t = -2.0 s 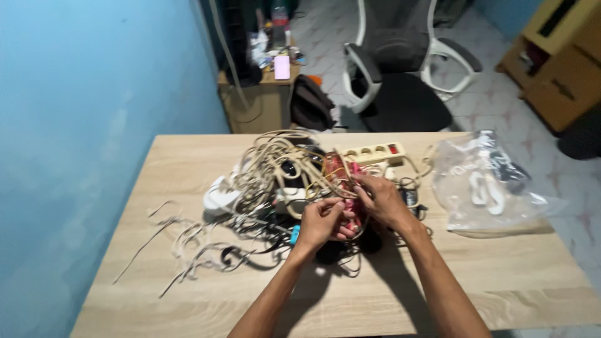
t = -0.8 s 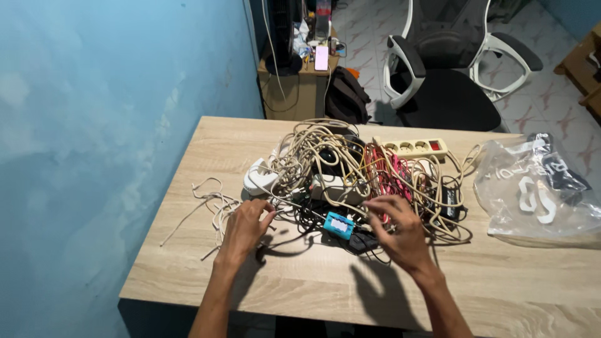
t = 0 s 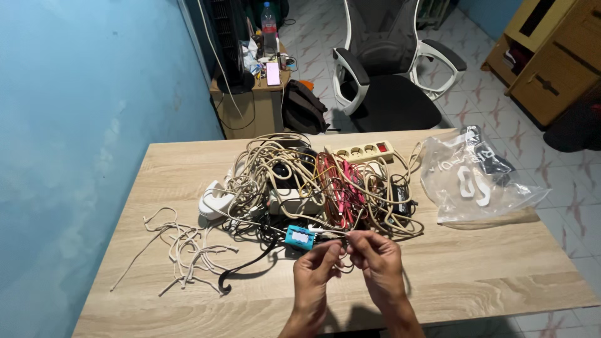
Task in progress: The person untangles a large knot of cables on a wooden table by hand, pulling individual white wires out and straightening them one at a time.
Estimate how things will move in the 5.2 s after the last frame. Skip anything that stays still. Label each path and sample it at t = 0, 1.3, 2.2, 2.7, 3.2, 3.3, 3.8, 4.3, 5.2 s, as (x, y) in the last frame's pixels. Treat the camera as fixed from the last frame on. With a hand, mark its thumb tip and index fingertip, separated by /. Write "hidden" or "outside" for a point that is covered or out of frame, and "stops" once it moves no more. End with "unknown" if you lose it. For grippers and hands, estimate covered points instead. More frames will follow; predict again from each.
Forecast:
short white adapter cable: (340, 238) (325, 229) (332, 227) (321, 200) (326, 207) (327, 207) (341, 206) (359, 194) (337, 204)
small clear zip bag: hidden hidden hidden hidden (225, 172) (225, 157) (273, 159) (330, 215) (313, 202)
left hand: (334, 250)/(340, 246) (327, 234)/(326, 232) (325, 234)/(320, 227) (230, 166)/(228, 165) (222, 151)/(221, 152) (209, 141)/(209, 141) (248, 138)/(253, 126) (324, 189)/(322, 171) (284, 172)/(293, 174)
right hand: (356, 236)/(349, 235) (336, 235)/(332, 227) (343, 231)/(342, 227) (329, 198)/(327, 199) (331, 204)/(333, 204) (330, 206)/(332, 205) (344, 208)/(341, 208) (357, 198)/(358, 196) (336, 208)/(336, 206)

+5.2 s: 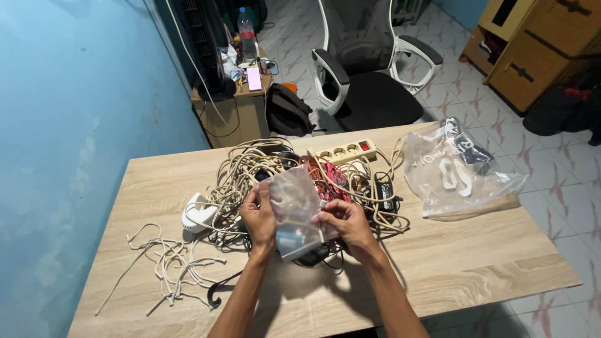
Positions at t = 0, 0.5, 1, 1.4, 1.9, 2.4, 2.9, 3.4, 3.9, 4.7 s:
short white adapter cable: (321, 211) (333, 214) (338, 209) (375, 187) (351, 175) (333, 193) (326, 204) (320, 214) (329, 225) (316, 231)
small clear zip bag: (298, 211) (308, 200) (312, 210) (324, 216) (318, 249) (316, 245) (304, 233) (320, 181) (329, 190) (316, 195)
left hand: (265, 184)/(275, 184) (309, 252)/(305, 236) (295, 235)/(303, 226) (308, 230)/(318, 215) (309, 225)/(319, 215) (311, 218)/(312, 208) (316, 204)/(313, 194) (305, 233)/(307, 230) (311, 242)/(311, 241) (289, 226)/(291, 223)
right hand: (320, 215)/(320, 214) (332, 207)/(331, 207) (343, 208)/(340, 206) (379, 184)/(377, 188) (350, 172)/(346, 168) (335, 195)/(341, 194) (335, 221)/(327, 210) (360, 182)/(355, 178) (372, 190)/(367, 185) (318, 238)/(314, 240)

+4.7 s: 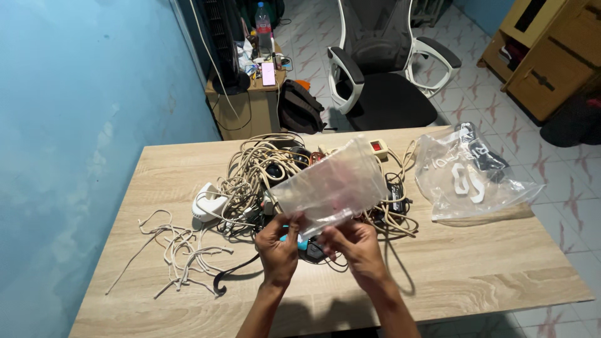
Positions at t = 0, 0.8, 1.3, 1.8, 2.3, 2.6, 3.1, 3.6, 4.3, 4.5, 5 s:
short white adapter cable: (327, 223) (329, 227) (269, 217) (216, 207) (164, 161) (168, 158) hidden hidden (161, 168) stops
small clear zip bag: (329, 188) (328, 191) (314, 203) (244, 189) (187, 175) (185, 174) (182, 180) (179, 176) stops
black strap: (239, 266) (239, 266) (239, 266) (239, 266) (239, 266) (239, 266) (239, 266) (239, 266) (239, 266) (226, 261) (236, 237)
left hand: (300, 217)/(302, 214) (311, 228)/(308, 213) (292, 233)/(290, 208) (207, 204)/(212, 195) (171, 166)/(166, 165) (175, 163)/(169, 161) (186, 172)/(166, 163) (191, 183)/(185, 176) (277, 260)/(275, 252) (272, 262)/(268, 247) (266, 241)/(259, 229)
right hand: (328, 230)/(324, 232) (326, 236)/(323, 230) (355, 213)/(349, 208) (266, 196)/(264, 196) (250, 204)/(249, 198) (268, 211)/(265, 207) (271, 217)/(267, 214) (307, 223)/(302, 216) (322, 242)/(319, 232) (351, 237)/(348, 226) (329, 252)/(326, 243)

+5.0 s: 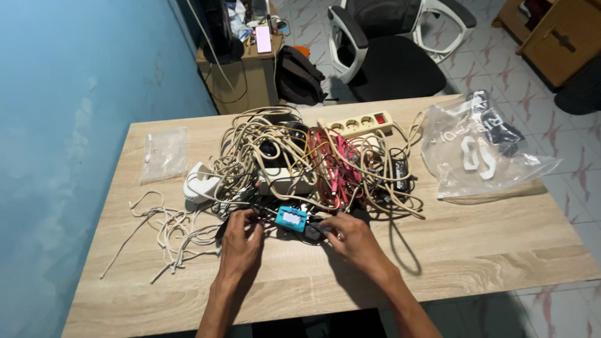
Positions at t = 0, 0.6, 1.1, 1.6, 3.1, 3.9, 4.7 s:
blue hub with white cable: (291, 219) (291, 219) (290, 222) (290, 220) (327, 256) (228, 293) (200, 304)
black strap: (224, 227) (224, 230) (215, 255) (258, 231) (235, 237) stops
left hand: (261, 224)/(254, 212) (260, 228)/(254, 225) (268, 227)/(265, 224) (263, 237)/(257, 228) (324, 270)/(322, 256) (228, 291)/(232, 276) (173, 248)/(172, 241)
right hand: (327, 235)/(323, 225) (326, 237)/(325, 217) (289, 225)/(283, 208) (288, 237)/(290, 205) (334, 264)/(331, 258) (299, 233)/(297, 238) (306, 219)/(300, 226)

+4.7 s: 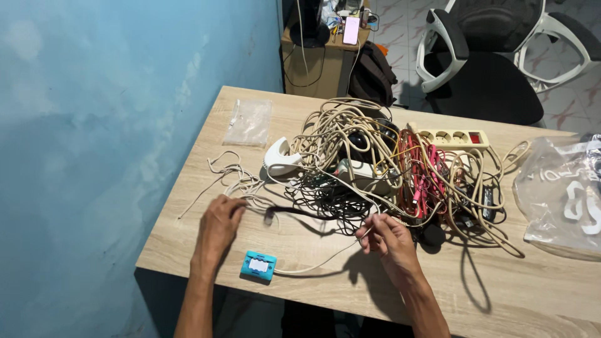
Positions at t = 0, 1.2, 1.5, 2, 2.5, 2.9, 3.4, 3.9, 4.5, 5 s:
left hand: (245, 208)/(245, 201) (341, 242)/(343, 239) (361, 245)/(365, 233) (439, 233)/(443, 225) (418, 250)/(424, 246) (430, 271)/(443, 266) (420, 259)/(427, 255) (405, 247)/(409, 235) (414, 249)/(416, 244) (432, 267)/(431, 260)
right hand: (378, 218)/(368, 223) (498, 174)/(473, 171) (458, 194)/(441, 182) (435, 225)/(437, 190) (583, 202)/(574, 182) (437, 223)/(424, 220) (577, 208)/(598, 191) outside outside outside

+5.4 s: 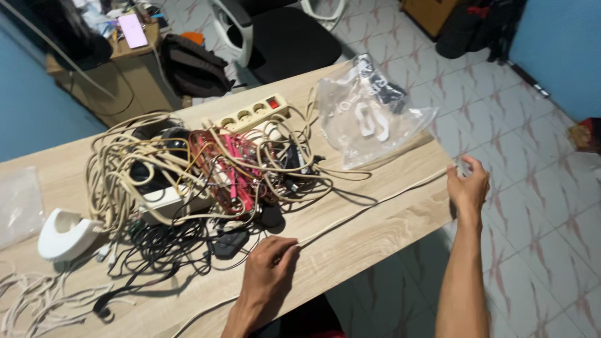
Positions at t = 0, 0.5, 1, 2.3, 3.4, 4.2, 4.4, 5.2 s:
blue hub with white cable: outside outside outside (156, 335) outside outside outside outside
left hand: (296, 250)/(295, 243) (252, 294)/(247, 281) (202, 312)/(198, 302) outside/(184, 326) (210, 332)/(192, 305) (203, 331)/(164, 312) (238, 324)/(216, 294) (215, 320)/(177, 303)
right hand: (451, 168)/(465, 157) (303, 264)/(299, 253) (270, 288)/(261, 279) (236, 320)/(213, 304) outside/(206, 294) (237, 316)/(229, 283) (236, 316)/(225, 285) (241, 321)/(247, 277)

